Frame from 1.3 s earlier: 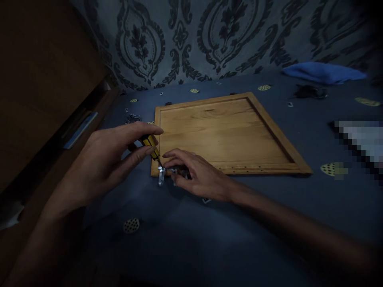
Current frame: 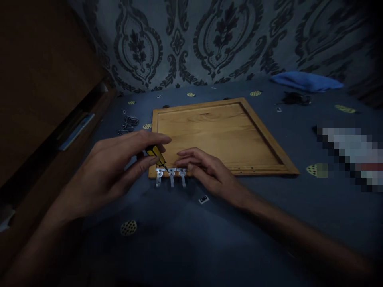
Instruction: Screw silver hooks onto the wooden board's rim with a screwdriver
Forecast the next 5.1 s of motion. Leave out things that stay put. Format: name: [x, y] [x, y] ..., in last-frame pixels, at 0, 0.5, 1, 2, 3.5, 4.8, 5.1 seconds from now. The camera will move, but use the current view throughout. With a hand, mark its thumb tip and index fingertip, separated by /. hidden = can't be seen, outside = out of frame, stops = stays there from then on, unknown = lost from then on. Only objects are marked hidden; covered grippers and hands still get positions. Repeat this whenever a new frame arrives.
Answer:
left hand: [158, 159]/[174, 145] [159, 159]/[175, 142] [165, 160]/[182, 144] [174, 166]/[181, 149] unknown
right hand: [186, 164]/[177, 156] [187, 171]/[176, 161] [189, 172]/[178, 162] [191, 174]/[176, 162] [192, 171]/[182, 159] [208, 176]/[192, 162] [209, 177]/[194, 164]

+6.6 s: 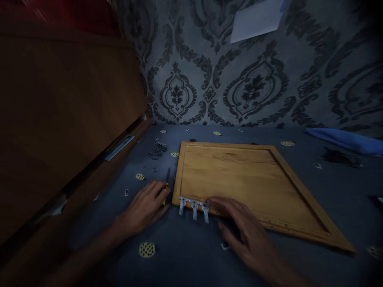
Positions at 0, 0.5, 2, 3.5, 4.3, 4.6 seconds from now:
left hand: [168, 203]/[171, 195] [146, 168]/[144, 163] [211, 203]/[214, 209] [207, 208]/[210, 209] [217, 235]/[214, 201] [206, 224]/[212, 200]
right hand: [221, 218]/[208, 202] [220, 218]/[208, 201] [228, 227]/[211, 208] stops

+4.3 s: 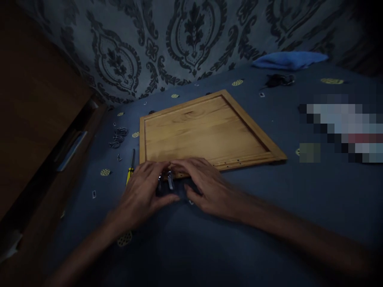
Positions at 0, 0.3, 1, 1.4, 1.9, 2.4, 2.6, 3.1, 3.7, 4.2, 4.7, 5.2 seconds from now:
yellow and black screwdriver: [130, 170] [130, 170] [130, 170] [130, 170] [130, 170] [130, 170] [130, 170] [117, 169] [197, 190] [177, 143] [174, 145] [170, 151]
left hand: [181, 195]/[173, 166] [173, 190]/[171, 166] [175, 193]/[170, 173] [170, 190]/[162, 170] [166, 193]/[163, 167] [161, 189]/[157, 163] [128, 164]/[131, 165] [123, 168]/[120, 158] [166, 174]/[168, 174] [176, 191]/[170, 159] [176, 188]/[170, 160] [174, 188]/[170, 162]
right hand: [188, 185]/[168, 164] [188, 184]/[168, 164] [189, 183]/[169, 175] [181, 186]/[170, 178] [178, 187]/[168, 179] [179, 187]/[169, 178] [179, 186]/[168, 179] [183, 177]/[170, 169] [198, 197]/[183, 204] [172, 134]/[182, 133] [170, 144]/[175, 143] [167, 151]/[170, 150]

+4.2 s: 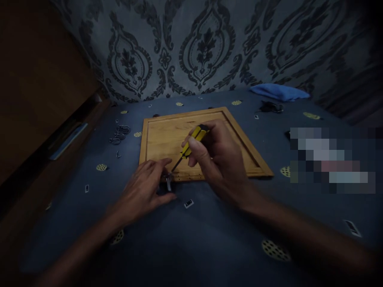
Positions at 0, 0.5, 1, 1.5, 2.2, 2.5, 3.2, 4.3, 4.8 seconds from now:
yellow and black screwdriver: [189, 147] [183, 149] [179, 153] [174, 153] [160, 152] [151, 153] [170, 156] [168, 159] [167, 147]
left hand: [174, 193]/[171, 162] [174, 191]/[172, 163] [172, 190]/[171, 165] [174, 191]/[171, 164] [174, 190]/[170, 166] [173, 190]/[169, 173] [173, 191]/[170, 164] stops
right hand: [186, 138]/[193, 139] [179, 147]/[184, 147] [176, 154]/[180, 153] [162, 153]/[178, 158] [152, 150]/[154, 150] [119, 151]/[153, 163] [150, 153]/[171, 157] [163, 165]/[146, 129] [152, 147]/[165, 152]

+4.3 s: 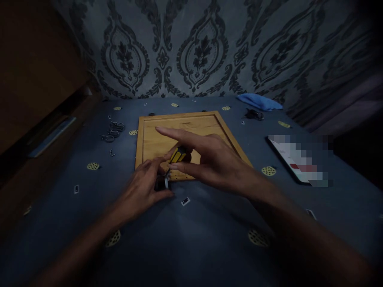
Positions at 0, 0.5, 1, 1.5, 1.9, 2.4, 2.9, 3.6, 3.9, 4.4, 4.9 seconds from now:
yellow and black screwdriver: [175, 159] [178, 147] [170, 153] [173, 153] [178, 150] [174, 153] [178, 152] [179, 151] [179, 152] [175, 153] [173, 153]
left hand: [172, 189]/[169, 161] [171, 191]/[168, 163] [171, 190]/[169, 162] [171, 190]/[169, 163] [171, 188]/[169, 164] [172, 187]/[166, 169] [172, 187]/[166, 171] [173, 187]/[167, 169] [172, 187]/[166, 169] [172, 189]/[168, 167] [170, 192]/[164, 174]
right hand: [168, 164]/[153, 128] [161, 147]/[171, 152] [156, 156]/[168, 158] [158, 155]/[169, 156] [162, 152]/[171, 155] [163, 157]/[178, 163] [165, 155]/[182, 159] [169, 156]/[179, 153] [167, 157]/[189, 158] [167, 158]/[176, 162] [160, 160]/[175, 160]

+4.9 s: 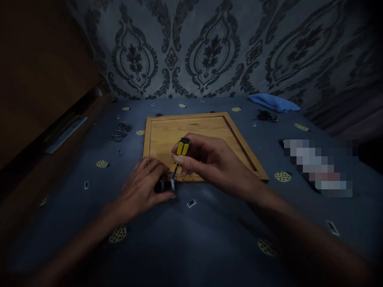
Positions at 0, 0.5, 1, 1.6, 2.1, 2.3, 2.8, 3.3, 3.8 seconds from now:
yellow and black screwdriver: [181, 154] [177, 153] [180, 153] [178, 154] [180, 153] [182, 155] [183, 155] [189, 146] [185, 149]
right hand: [168, 160]/[182, 161] [165, 156]/[179, 158] [165, 158]/[173, 149] [170, 156]/[170, 148] [167, 160]/[175, 159] [166, 161]/[179, 160] [168, 162]/[180, 162] [172, 151]/[188, 154] [170, 153]/[191, 157]

